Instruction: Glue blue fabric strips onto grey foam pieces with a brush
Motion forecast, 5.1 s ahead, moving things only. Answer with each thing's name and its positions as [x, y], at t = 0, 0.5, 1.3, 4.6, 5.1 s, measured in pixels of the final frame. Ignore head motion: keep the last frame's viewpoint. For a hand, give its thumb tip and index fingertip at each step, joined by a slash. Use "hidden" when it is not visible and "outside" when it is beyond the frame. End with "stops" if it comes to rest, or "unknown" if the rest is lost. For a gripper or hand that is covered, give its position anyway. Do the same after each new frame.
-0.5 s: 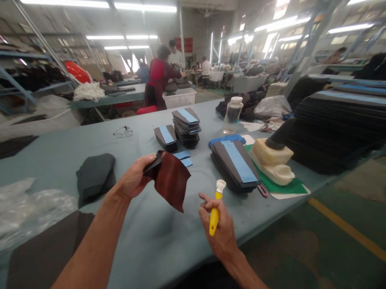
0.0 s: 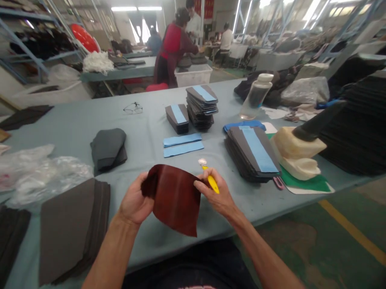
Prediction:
yellow-handled glue brush: [209, 177] [205, 172] [210, 187] hidden [203, 195]
left hand: [154, 175]/[159, 176] [161, 186]/[163, 187] [170, 216]/[175, 207] unknown
right hand: [195, 181]/[204, 180] [197, 180]/[200, 178] [199, 195]/[199, 197] unknown

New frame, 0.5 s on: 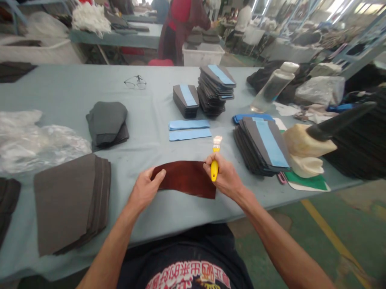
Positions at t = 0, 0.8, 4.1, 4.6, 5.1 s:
yellow-handled glue brush: [215, 160] [217, 175] hidden [208, 182] [225, 184]
red-brown leather piece with dark grey back: [184, 178] [183, 180] hidden [176, 185] [183, 184]
left hand: [169, 169]/[168, 171] [175, 200]/[180, 191] unknown
right hand: [206, 167]/[209, 166] [205, 182]/[206, 184] unknown

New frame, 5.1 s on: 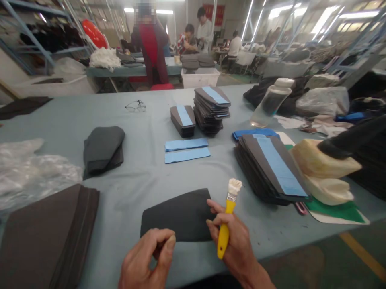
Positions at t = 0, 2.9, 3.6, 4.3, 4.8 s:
yellow-handled glue brush: [227, 219] [201, 214] [76, 261] [68, 256] [69, 244]
red-brown leather piece with dark grey back: [178, 217] [174, 228] stops
left hand: [172, 237]/[174, 240] outside [31, 279]/[49, 259] stops
right hand: [211, 218]/[214, 225] [210, 208]/[213, 213] [64, 254]/[77, 267] [57, 254]/[67, 267] [53, 241]/[68, 254]

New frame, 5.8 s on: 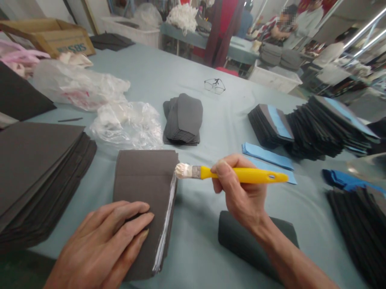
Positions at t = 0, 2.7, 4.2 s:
yellow-handled glue brush: [231, 174] [351, 248] [143, 253]
left hand: [133, 233]/[152, 219] outside/[156, 283] outside/[142, 249]
right hand: [214, 159]/[213, 177] [350, 237]/[298, 235] [109, 240]/[131, 255]

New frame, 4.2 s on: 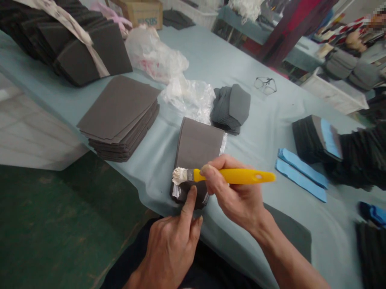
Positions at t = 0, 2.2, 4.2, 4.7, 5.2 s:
yellow-handled glue brush: [223, 176] [249, 99] hidden hidden outside
grey foam piece: [198, 157] [198, 157] hidden hidden [303, 251]
right hand: [202, 161]/[208, 177] [239, 73]/[233, 99] unknown

